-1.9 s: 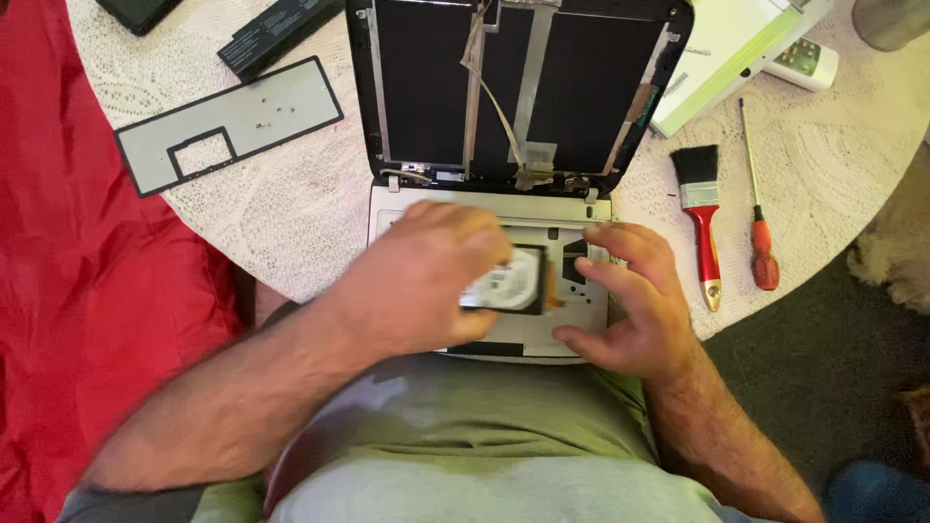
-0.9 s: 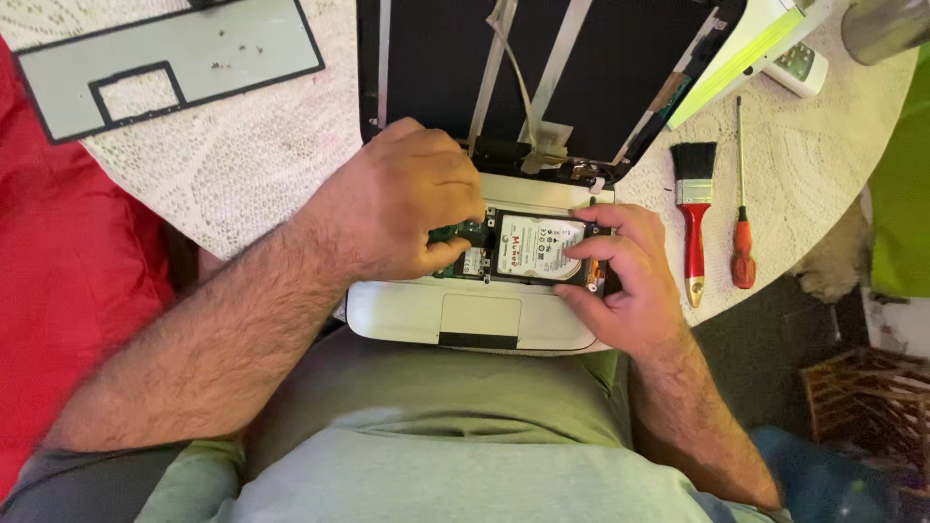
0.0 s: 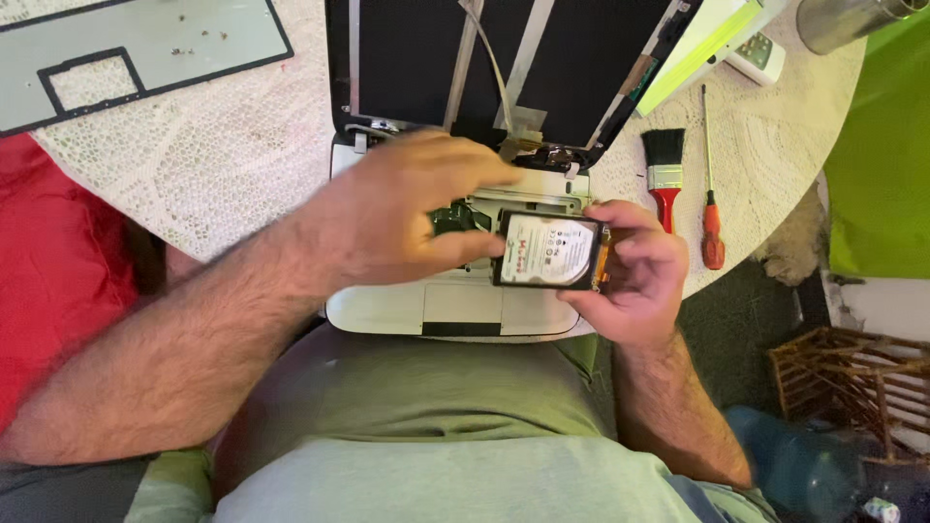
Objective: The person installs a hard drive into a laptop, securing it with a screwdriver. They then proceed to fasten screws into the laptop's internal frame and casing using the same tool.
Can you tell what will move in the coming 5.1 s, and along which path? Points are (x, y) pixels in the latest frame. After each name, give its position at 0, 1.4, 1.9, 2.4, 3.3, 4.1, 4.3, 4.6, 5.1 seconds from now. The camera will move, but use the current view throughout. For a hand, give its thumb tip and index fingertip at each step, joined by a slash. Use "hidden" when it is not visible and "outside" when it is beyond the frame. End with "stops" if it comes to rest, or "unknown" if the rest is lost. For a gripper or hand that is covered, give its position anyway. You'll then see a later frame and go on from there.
2.5-inch hard drive in black caddy: (552, 251) (535, 239) (519, 238) stops
left hand: (496, 247)/(518, 174) (427, 208)/(428, 195) (422, 211)/(419, 211) (425, 218)/(417, 222) (433, 249)/(433, 234) (458, 348)/(469, 272) (456, 348)/(480, 258) (461, 342)/(483, 256) (435, 251)/(423, 225)
right hand: (563, 293)/(627, 250) (514, 284)/(525, 221) (507, 274)/(499, 237) (554, 264)/(565, 229) (564, 253)/(564, 243) (560, 271)/(570, 276) (564, 268)/(572, 274) (562, 265)/(556, 253) (541, 271)/(548, 251)

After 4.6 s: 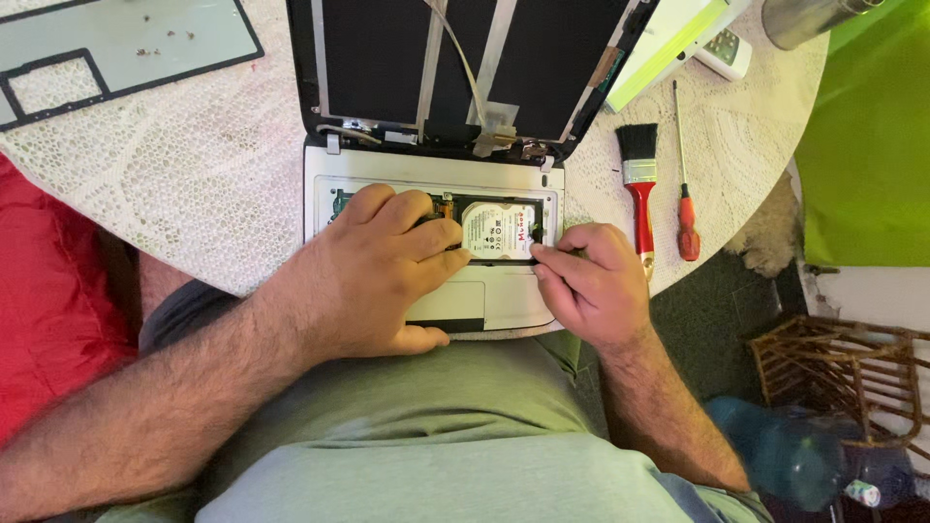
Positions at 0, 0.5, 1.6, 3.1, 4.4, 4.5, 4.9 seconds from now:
2.5-inch hard drive in black caddy: (498, 231) (498, 232) (474, 231) (500, 217) stops
red-handled screwdriver: (684, 189) (684, 189) (684, 189) (746, 218) (572, 218) (577, 220) (568, 224)
left hand: (441, 341)/(461, 253) (413, 250)/(400, 224) (419, 270)/(426, 218) (436, 320)/(426, 238) (476, 320)/(451, 211) (469, 324)/(451, 210) (467, 327)/(450, 209)
right hand: (541, 260)/(535, 249) (519, 267)/(526, 247) (447, 214)/(447, 215) (805, 271)/(819, 226) (546, 218)/(531, 210) (553, 215)/(539, 208) (543, 218)/(533, 213)

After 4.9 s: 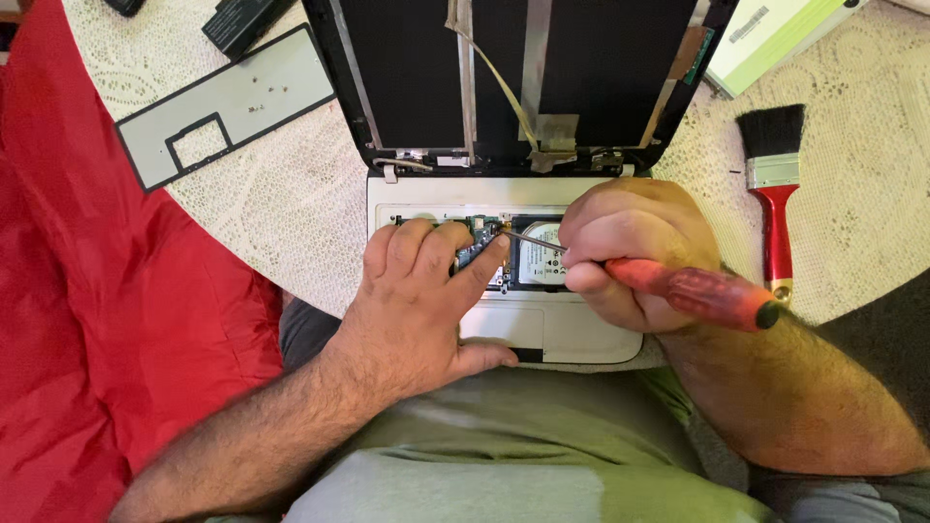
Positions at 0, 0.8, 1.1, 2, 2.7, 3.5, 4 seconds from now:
red-handled screwdriver: (622, 270) (618, 286) (622, 289) (608, 307) (615, 303) (561, 389) (546, 385)
right hand: (573, 272)/(571, 259) (572, 294)/(573, 271) (580, 297)/(577, 272) (567, 320)/(573, 291) (576, 312)/(571, 284) (525, 407)/(548, 354) (512, 410)/(543, 354)

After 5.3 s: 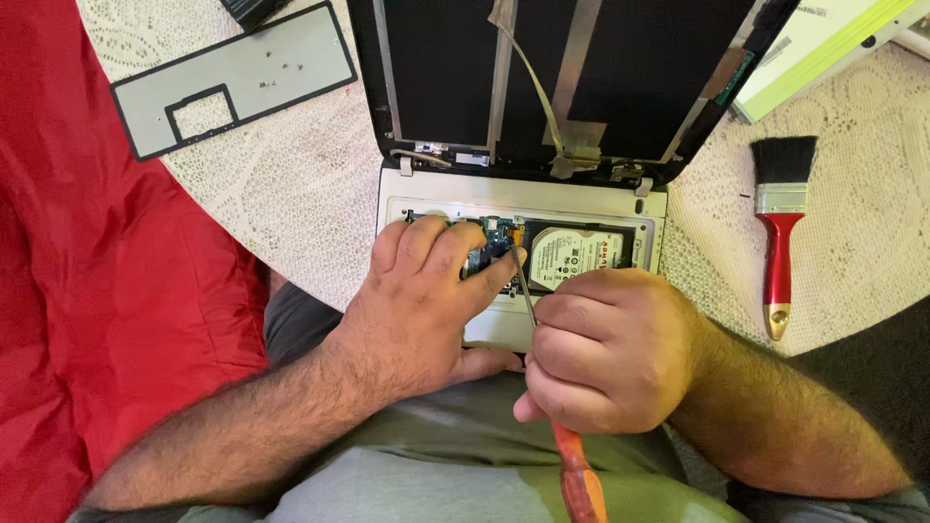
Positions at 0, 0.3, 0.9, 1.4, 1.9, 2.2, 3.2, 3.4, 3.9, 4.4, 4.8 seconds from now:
red-handled screwdriver: (555, 392) (557, 390) (557, 389) (612, 382) (607, 372) (608, 372) (616, 363) (621, 364) stops
left hand: (520, 364)/(510, 259) (517, 365)/(509, 258) (519, 365)/(509, 258) (524, 359)/(504, 245) (524, 356)/(497, 235) (523, 357)/(498, 236) (519, 357)/(496, 238) (515, 353)/(492, 242) (517, 353)/(494, 240) (521, 360)/(509, 243) (517, 364)/(509, 240)
right hand: (509, 412)/(546, 368) (510, 412)/(550, 365) (510, 409)/(553, 368) (568, 420)/(587, 357) (564, 391)/(577, 336) (564, 391)/(577, 335) (571, 384)/(579, 328) (573, 378)/(574, 325) stops

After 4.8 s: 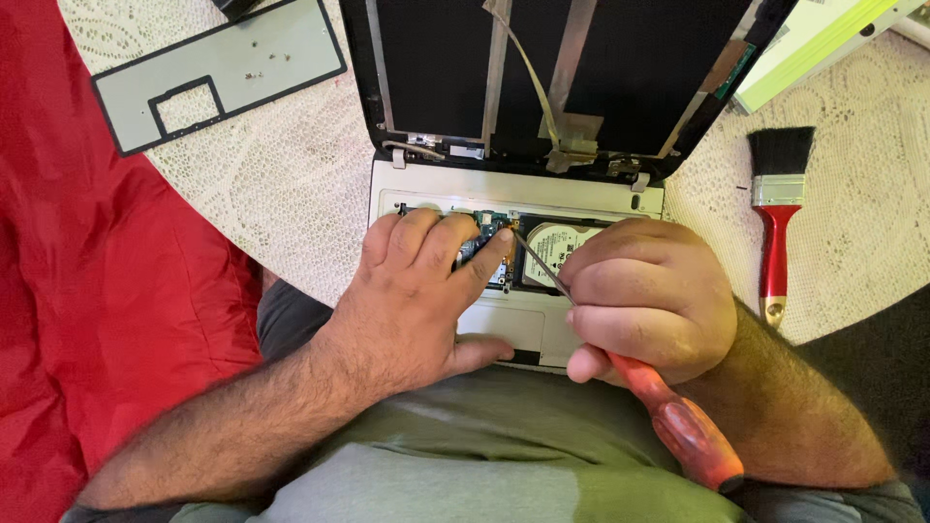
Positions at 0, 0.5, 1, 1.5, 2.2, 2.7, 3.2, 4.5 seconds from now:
red-handled screwdriver: (620, 359) (620, 359) (621, 359) (620, 357) (727, 348) outside (700, 299) (663, 275)
left hand: (511, 360)/(503, 235) (513, 357)/(501, 235) (518, 351)/(491, 234) (512, 343)/(490, 232) (468, 328)/(465, 254) (440, 313)/(431, 266) (434, 309)/(424, 277) (236, 94)/(237, 85)
right hand: (575, 374)/(575, 319) (574, 373)/(576, 317) (572, 376)/(571, 321) (573, 374)/(575, 319) (679, 356)/(655, 303) (896, 392)/outside (669, 307)/(672, 275) (642, 325)/(650, 288)

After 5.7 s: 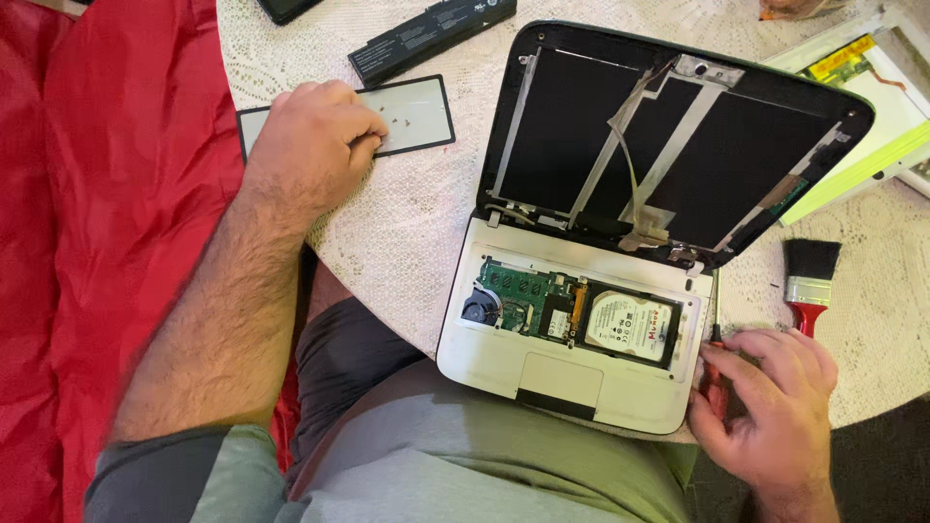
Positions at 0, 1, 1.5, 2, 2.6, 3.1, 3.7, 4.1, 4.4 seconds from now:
red-handled screwdriver: (716, 346) (721, 344) (731, 326) (716, 302) hidden hidden (748, 295) (810, 314) (791, 320)
small white laptop with black lid: (596, 244) (604, 243) (589, 232) (589, 239) (604, 230) (597, 238) (570, 225) (578, 229) (590, 230)
left hand: (374, 135)/(384, 139) (506, 199)/(501, 102) (494, 160)/(520, 142) (491, 168)/(510, 156) (461, 117)/(491, 93) (475, 171)/(441, 194) (470, 158)/(497, 129) (512, 136)/(518, 138) (520, 136)/(521, 144)
right hand: (700, 387)/(705, 355) (699, 391)/(709, 355) (721, 363)/(712, 356) (706, 323)/(704, 322) (698, 310)/(707, 307) (697, 304)/(707, 298) (738, 354)/(732, 338) (820, 354)/(804, 349) (804, 365)/(782, 358)

